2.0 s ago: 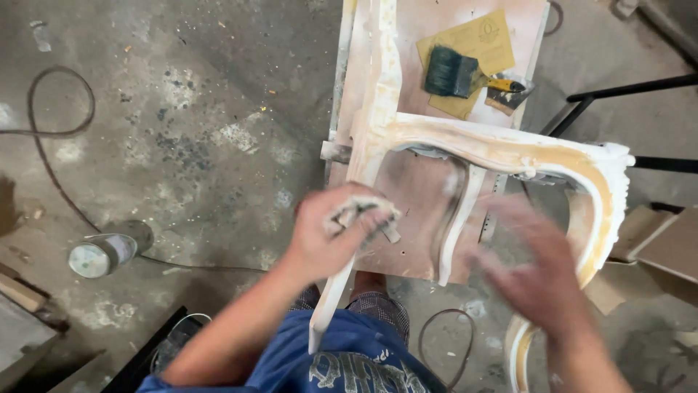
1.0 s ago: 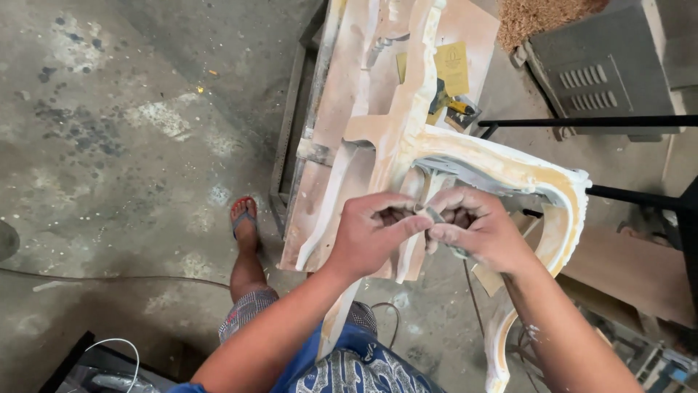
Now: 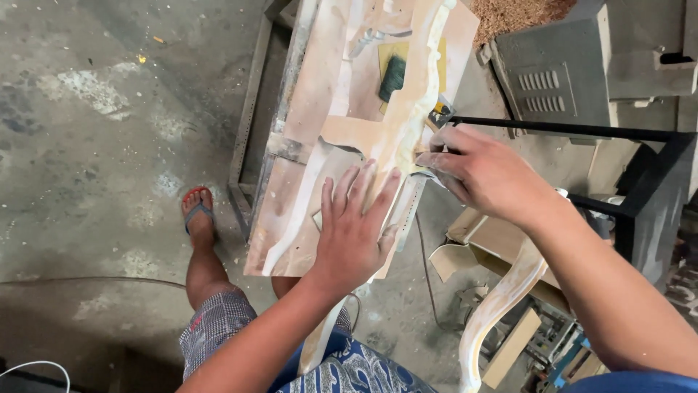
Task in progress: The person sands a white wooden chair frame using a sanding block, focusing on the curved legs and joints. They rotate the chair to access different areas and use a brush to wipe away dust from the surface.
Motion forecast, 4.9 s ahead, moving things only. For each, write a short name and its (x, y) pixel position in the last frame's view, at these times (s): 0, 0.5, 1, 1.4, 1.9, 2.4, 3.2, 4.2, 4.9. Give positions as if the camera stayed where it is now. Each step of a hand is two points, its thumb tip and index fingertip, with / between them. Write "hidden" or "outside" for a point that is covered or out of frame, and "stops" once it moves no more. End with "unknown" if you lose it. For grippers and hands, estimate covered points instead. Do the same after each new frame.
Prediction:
white wooden chair frame: (436, 166) (432, 162) (434, 163) (435, 166) (435, 164) (431, 165) (446, 161) (444, 162) (457, 165)
small folded sandpaper piece: (432, 156) (429, 150) (441, 161) (445, 162) (456, 161) (446, 162) (473, 158) (480, 160) (508, 182)
left hand: (389, 224)/(398, 175) (390, 226)/(397, 176) (390, 226)/(399, 175) (390, 226)/(399, 175) (393, 224)/(398, 174) (392, 227)/(398, 177) (392, 224)/(399, 174) (391, 225)/(398, 173) (416, 202)/(421, 160)
right hand: (440, 173)/(431, 168) (432, 177)/(424, 170) (430, 172)/(433, 158) (434, 170)/(436, 159) (446, 171)/(438, 158) (436, 169)/(432, 164) (464, 176)/(459, 170) (477, 176)/(455, 161) (497, 207)/(481, 177)

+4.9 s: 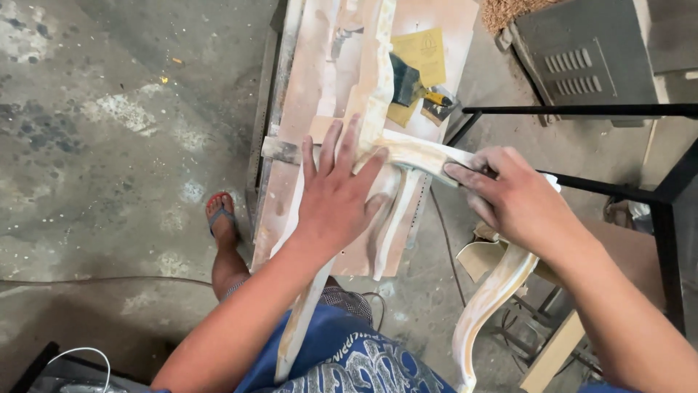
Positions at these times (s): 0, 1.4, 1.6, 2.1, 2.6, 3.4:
white wooden chair frame: (436, 158) (440, 170) (466, 179) (466, 167) (450, 168) (465, 184)
small folded sandpaper piece: (478, 172) (472, 155) (563, 194) (477, 168) (453, 160) (579, 320)
left hand: (385, 197)/(383, 155) (368, 189)/(366, 131) (368, 190)/(411, 150) (391, 178)/(400, 149) (385, 177)/(395, 134) (416, 184)/(483, 183)
right hand: (469, 199)/(448, 169) (459, 178)/(450, 169) (560, 220)/(542, 190) (473, 185)/(463, 178) (452, 180)/(449, 179) (570, 318)/(566, 304)

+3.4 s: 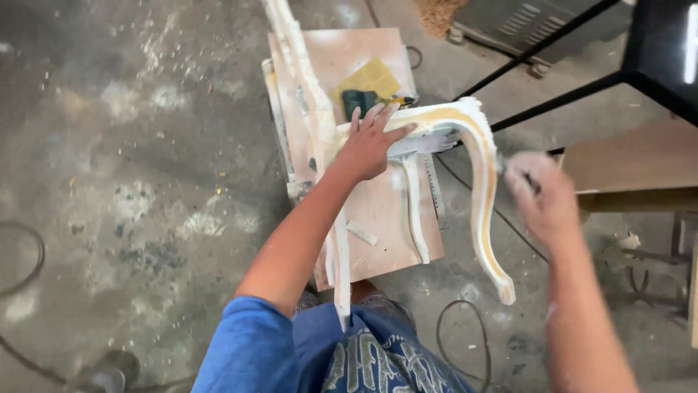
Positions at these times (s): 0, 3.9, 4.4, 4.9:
white wooden chair frame: (393, 129) (373, 142) stops
small folded sandpaper piece: (521, 175) outside outside outside
paintbrush with yellow handle and dark bristles: (373, 104) (459, 57) (428, 89) (373, 124)
left hand: (370, 148)/(415, 126) outside unknown
right hand: (512, 176)/(509, 170) (441, 61)/(486, 58) (416, 93)/(447, 95) (364, 120)/(386, 127)

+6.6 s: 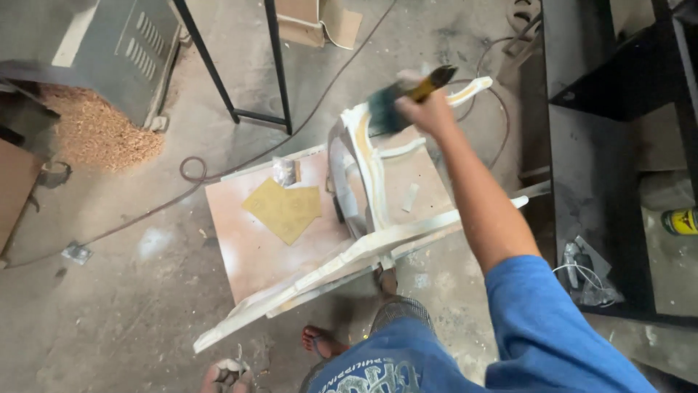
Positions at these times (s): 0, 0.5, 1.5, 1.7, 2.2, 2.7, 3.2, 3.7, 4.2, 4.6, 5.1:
small folded sandpaper piece: (229, 372) (350, 234) (383, 174) (382, 169) (377, 165) (391, 191) (377, 178) (379, 180) (371, 172) (370, 171) (365, 163)
paintbrush with yellow handle and dark bristles: (406, 102) (441, 190) (407, 198) stops
left hand: (246, 372)/(235, 369) (364, 234)/(354, 224) (384, 171)/(378, 169) (384, 166)/(378, 167) (380, 161)/(373, 162) (391, 185)/(387, 182) (385, 174)/(380, 161) (387, 178)/(381, 167) (382, 175)/(377, 164) (372, 182)/(373, 167) (367, 171)/(367, 165)
right hand: (405, 106)/(406, 78) (443, 193)/(439, 191) (410, 84)/(411, 62) (408, 82)/(408, 72) (408, 85)/(408, 80) (408, 86)/(408, 82) stops

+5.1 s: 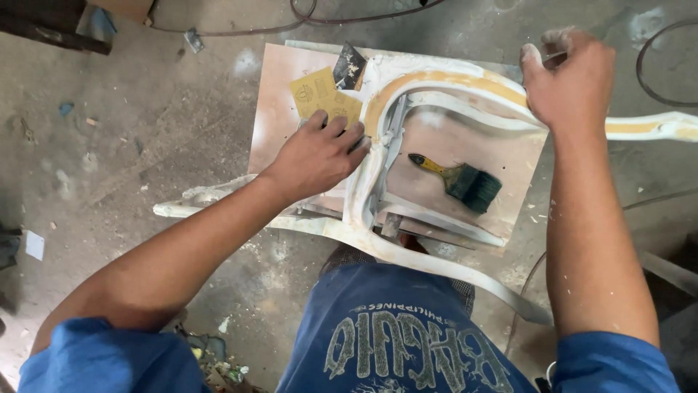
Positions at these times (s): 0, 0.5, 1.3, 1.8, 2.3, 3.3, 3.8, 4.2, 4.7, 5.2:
small folded sandpaper piece: (356, 142) (358, 154) (356, 153) (334, 127) (348, 146) (338, 140) (342, 130) (339, 147) (344, 136) (342, 196)
left hand: (351, 154)/(357, 146) (350, 165)/(357, 160) (345, 168)/(360, 157) (351, 150)/(355, 149) (338, 170)/(351, 160) (351, 164)/(355, 161) (352, 151)/(355, 150) (347, 170)/(352, 160) (342, 166)/(354, 153) (331, 207)/(370, 186)
right hand: (527, 48)/(542, 42) (534, 45)/(552, 41) (537, 45)/(548, 52) (539, 45)/(548, 63) (545, 47)/(563, 65) (539, 56)/(559, 67) unknown

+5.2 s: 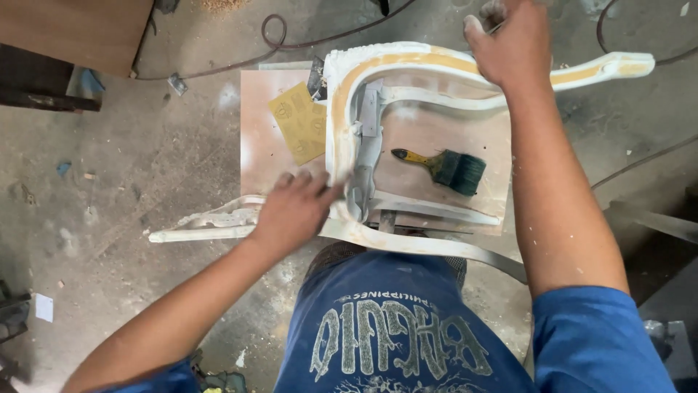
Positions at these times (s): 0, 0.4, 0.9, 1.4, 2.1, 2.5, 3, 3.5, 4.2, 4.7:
white wooden chair frame: (342, 153) (343, 152) (323, 165) (323, 165) (323, 165) (323, 165) (323, 165) (328, 158) (330, 167) (331, 171)
small folded sandpaper piece: (325, 190) (339, 223) (380, 279) (511, 298) outside outside (395, 24) (324, 92) (322, 114) (326, 121)
left hand: (316, 203)/(350, 177) (339, 233)/(340, 216) (379, 287)/(373, 279) (361, 259)/(339, 218) (343, 204)/(310, 197) (380, 208)/(330, 209) (372, 198)/(328, 212) (358, 204)/(316, 202) (349, 205)/(318, 201) (347, 206)/(318, 202)
right hand: (468, 21)/(485, 24) (471, 14)/(481, 1) (384, 296)/(384, 279) (500, 299)/(514, 324) outside outside (404, 31)/(391, 31) (344, 98)/(333, 106) (334, 114)/(335, 121) (330, 120)/(324, 123)

